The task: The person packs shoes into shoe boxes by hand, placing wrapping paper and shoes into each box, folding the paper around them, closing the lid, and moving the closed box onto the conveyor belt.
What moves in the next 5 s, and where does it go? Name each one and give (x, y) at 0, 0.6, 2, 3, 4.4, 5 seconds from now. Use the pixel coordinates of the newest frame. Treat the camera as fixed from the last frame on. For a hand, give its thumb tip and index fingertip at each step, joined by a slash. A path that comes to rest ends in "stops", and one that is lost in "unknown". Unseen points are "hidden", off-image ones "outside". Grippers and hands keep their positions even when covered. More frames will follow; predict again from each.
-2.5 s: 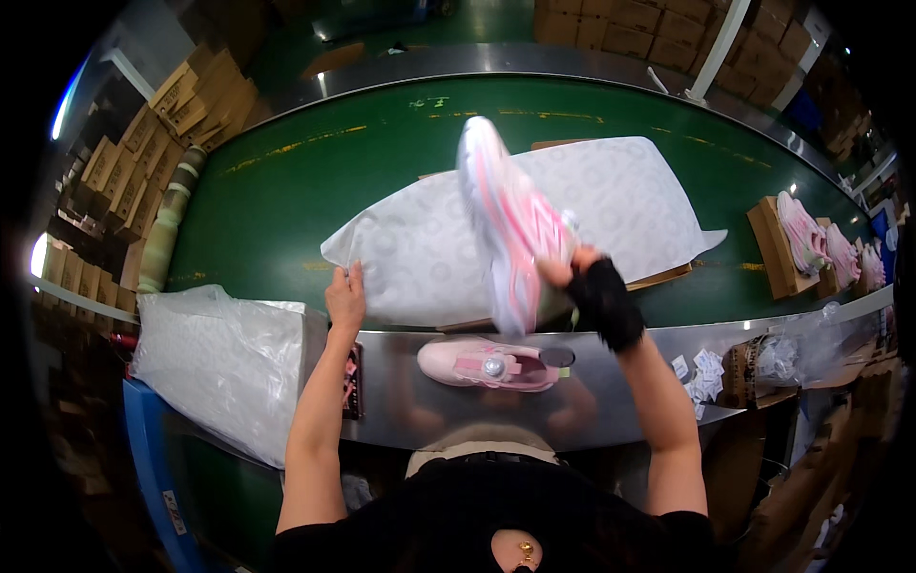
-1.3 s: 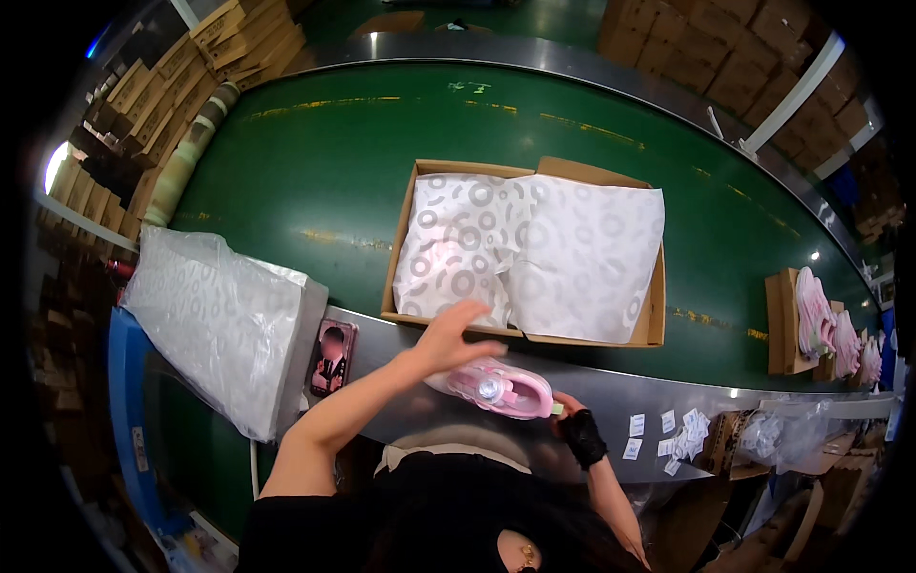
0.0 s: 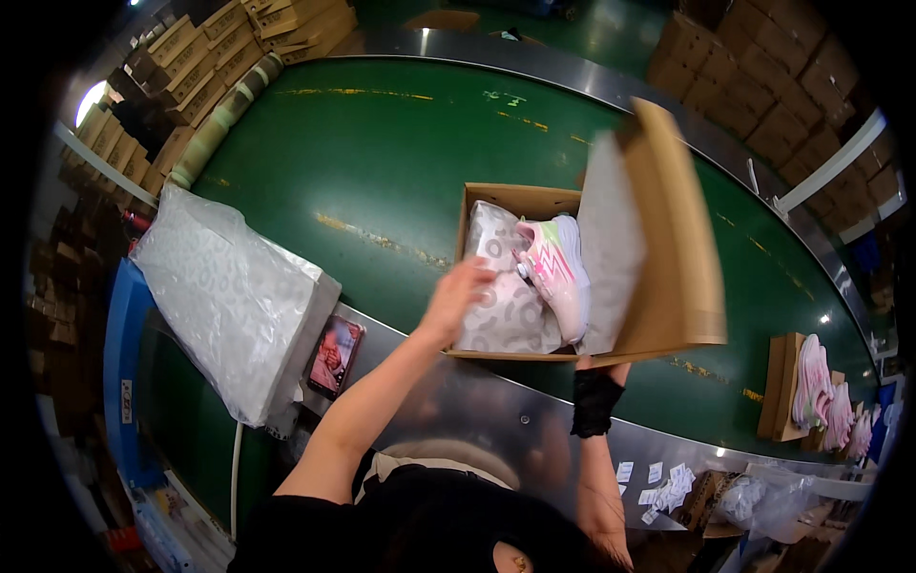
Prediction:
brown 361° kids shoe box: (587, 265) (505, 272) (512, 387) (182, 393) hidden hidden
brown 361° kids shoe box: (781, 387) (781, 387) (781, 387) (781, 387) (781, 387) (772, 368)
small white desiccant packet: hidden hidden hidden hidden (543, 489) (466, 442)
left hand: (473, 261)/(484, 261) (438, 265)/(441, 279) (441, 404)/(459, 397) (162, 473)/(162, 447) (541, 490)/(539, 491) (460, 446)/(450, 445)
right hand: (586, 356)/(615, 338) (554, 366)/(542, 334) (593, 437)/(607, 419) (432, 512)/(433, 498) (561, 491)/(568, 472) (750, 365)/(743, 372)

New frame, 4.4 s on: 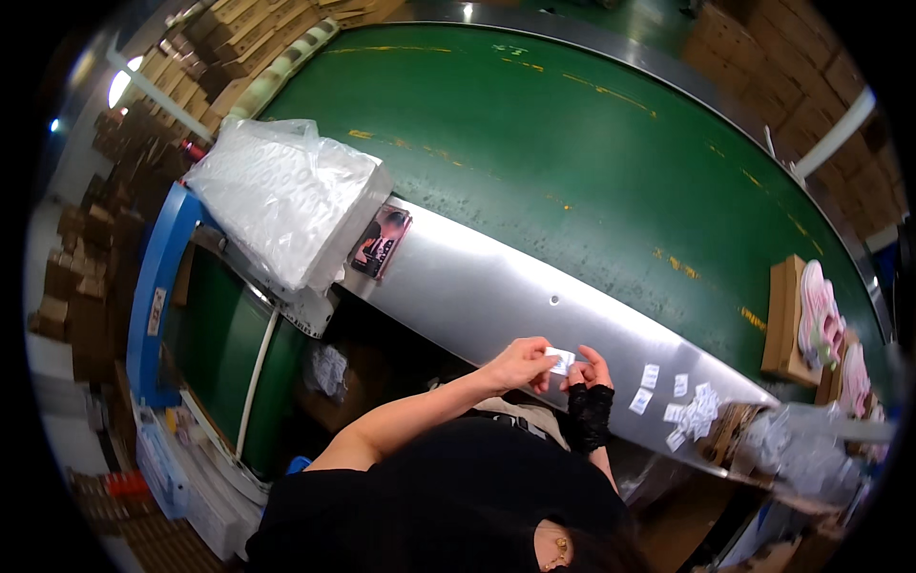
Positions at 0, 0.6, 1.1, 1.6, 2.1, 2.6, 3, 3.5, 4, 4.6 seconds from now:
brown 361° kids shoe box: (786, 322) (783, 312) (778, 312) (686, 269) (647, 221) stops
pink and white sneaker: (813, 315) (813, 315) (813, 315) (813, 315) (694, 227) (661, 226) (514, 278) (502, 305) (495, 302) (491, 299)
pink and white sneaker: (829, 315) (829, 315) (829, 315) (829, 315) (727, 230) (701, 219) (558, 240) (539, 256) (532, 251) (522, 246)
small white desiccant packet: (560, 361) (487, 328) (491, 332) (495, 335) (444, 305) (449, 306) (443, 291) hidden hidden hidden
left hand: (557, 357)/(555, 363) (483, 331)/(474, 332) unknown
right hand: (577, 366)/(583, 350) (763, 311)/(757, 318) (770, 326)/(763, 330) (683, 305)/(673, 309) (697, 257)/(720, 239) (661, 244)/(679, 239) (552, 294)/(569, 270) (519, 311)/(535, 288) (505, 302)/(525, 281) (503, 317)/(521, 282)

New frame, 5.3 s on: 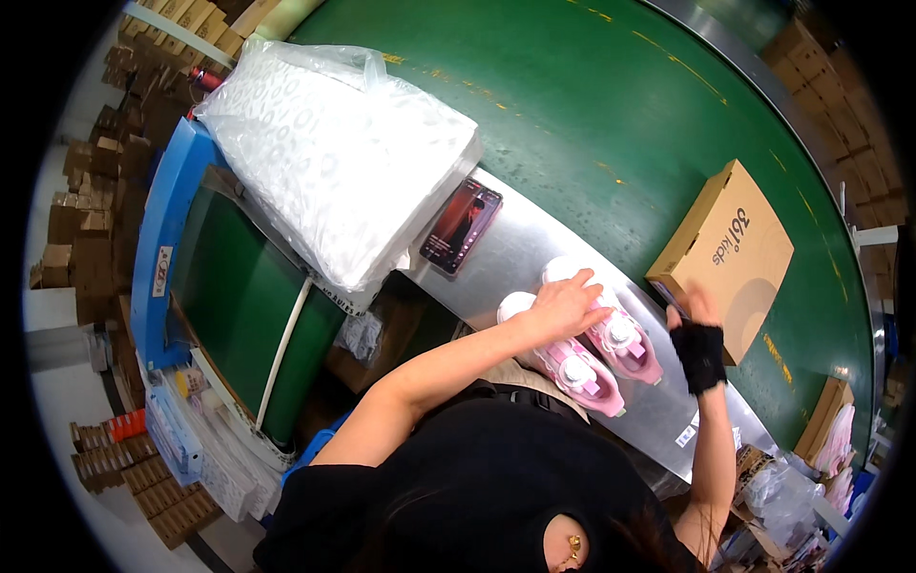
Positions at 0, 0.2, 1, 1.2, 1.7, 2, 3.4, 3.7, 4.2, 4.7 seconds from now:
brown 361° kids shoe box: (724, 255) (726, 257) (695, 236) (707, 237) (693, 233) (690, 231) (669, 210) stops
pink and white sneaker: (564, 362) (564, 362) (564, 362) (564, 362) (564, 362) (564, 362) (564, 362) (564, 362) (564, 362) (700, 247)
white patterned wrapping paper sheet: hidden hidden hidden hidden (357, 145) (353, 152) (640, 172) (692, 233) (694, 222) (702, 224)
left hand: (607, 312)/(598, 292) (609, 314)/(600, 292) (646, 272)/(639, 254) (633, 242)/(629, 223) (385, 179)/(361, 153) (376, 171)/(362, 151) (641, 198)/(662, 156) (586, 165)/(591, 120) (558, 124)/(549, 122) (520, 147)/(520, 145)
right hand: (667, 322)/(680, 296) (683, 292)/(707, 257) (724, 375)/(703, 368) (703, 333)/(695, 324) (627, 270)/(626, 255) (624, 270)/(622, 251) (805, 295)/(813, 299) (792, 391)/(792, 403) (614, 397)/(616, 388) (694, 319)/(683, 316)

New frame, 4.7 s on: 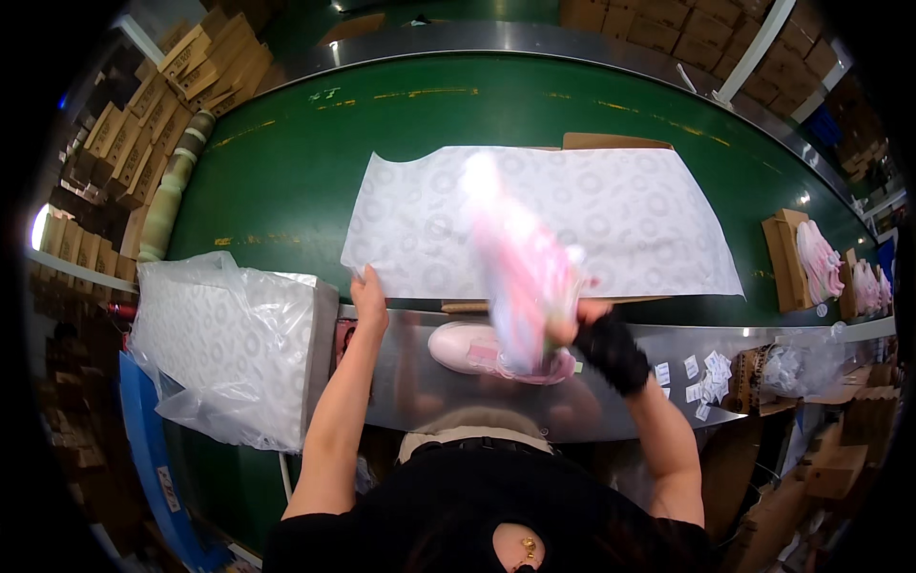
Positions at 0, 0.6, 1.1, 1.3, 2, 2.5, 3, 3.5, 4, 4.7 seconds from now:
brown 361° kids shoe box: (565, 244) (565, 244) (565, 244) (565, 244) (565, 244) (472, 193) (443, 217) (398, 262) (277, 312) hidden
pink and white sneaker: (490, 352) (490, 352) (505, 358) (503, 357) (476, 214) hidden hidden hidden hidden hidden
white patterned wrapping paper sheet: (558, 219) (549, 221) (541, 224) (521, 219) (521, 219) (521, 219) hidden hidden hidden hidden
left hand: (368, 266)/(370, 262) (502, 258)/(496, 228) (498, 286)/(488, 255) (492, 382)/(490, 327) (467, 211)/(473, 215) (391, 239)/(408, 240) (434, 249)/(438, 265) (452, 260)/(477, 260) (232, 422)/(250, 402) (339, 354)/(369, 339)
right hand: (554, 328)/(552, 328) (545, 278)/(556, 255) (599, 360)/(601, 347) (560, 362)/(559, 347) (537, 348)/(532, 332) (568, 294)/(580, 260) (564, 300)/(539, 261) (603, 304)/(572, 263) (588, 344)/(587, 299) (647, 384)/(660, 368)

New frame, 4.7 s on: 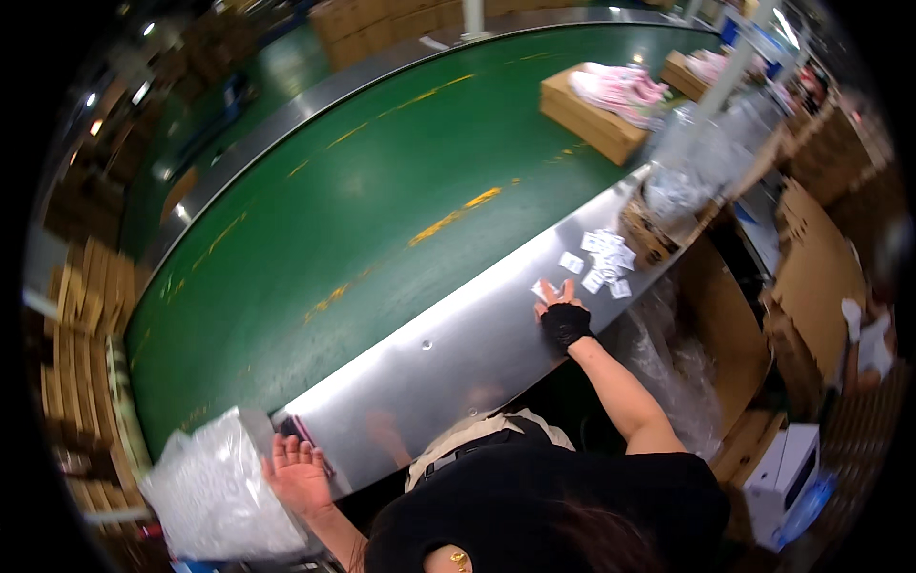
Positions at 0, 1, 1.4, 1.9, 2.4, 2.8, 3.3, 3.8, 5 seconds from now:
left hand: (268, 456)/(283, 433) (367, 393)/(369, 375) (361, 396)/(368, 385) (396, 370)/(385, 357) (409, 369)/(385, 361) (414, 367)/(390, 359) (413, 362)/(392, 355) (409, 362)/(389, 356) (421, 356)/(398, 346)
right hand: (545, 307)/(545, 285) (593, 265)/(597, 262) (580, 266)/(584, 257) (606, 262)/(608, 252) (648, 130)/(645, 126) (668, 168)/(669, 167) (688, 137)/(683, 138) (670, 178)/(670, 188) (659, 225)/(658, 218)

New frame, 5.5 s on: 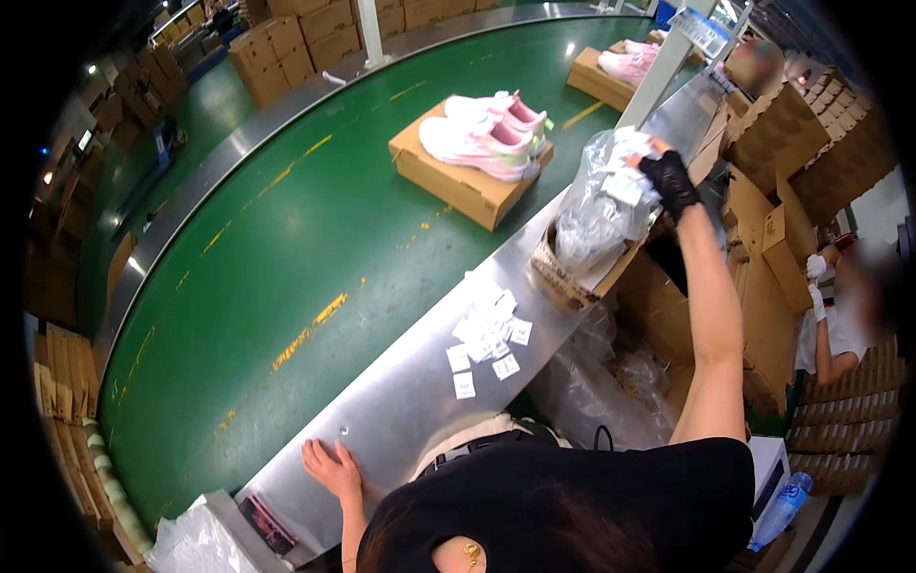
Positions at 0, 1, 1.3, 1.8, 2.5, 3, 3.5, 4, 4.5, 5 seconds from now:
handful of white desiccant packets: (627, 163) (531, 292) (533, 293) (533, 293) (533, 293) (533, 293) (533, 293) (533, 293) hidden hidden
handful of white desiccant packets: hidden hidden hidden hidden hidden hidden (588, 230) (652, 171) (549, 291) (533, 301)
right hand: (629, 160)/(634, 141) (526, 306)/(546, 278) (534, 317)/(559, 292) (632, 167)/(628, 159) (559, 252)/(561, 252) (583, 245)/(585, 247) (589, 229)/(589, 230) (654, 197)/(649, 177) (550, 292)/(541, 273) (526, 327)/(514, 308)

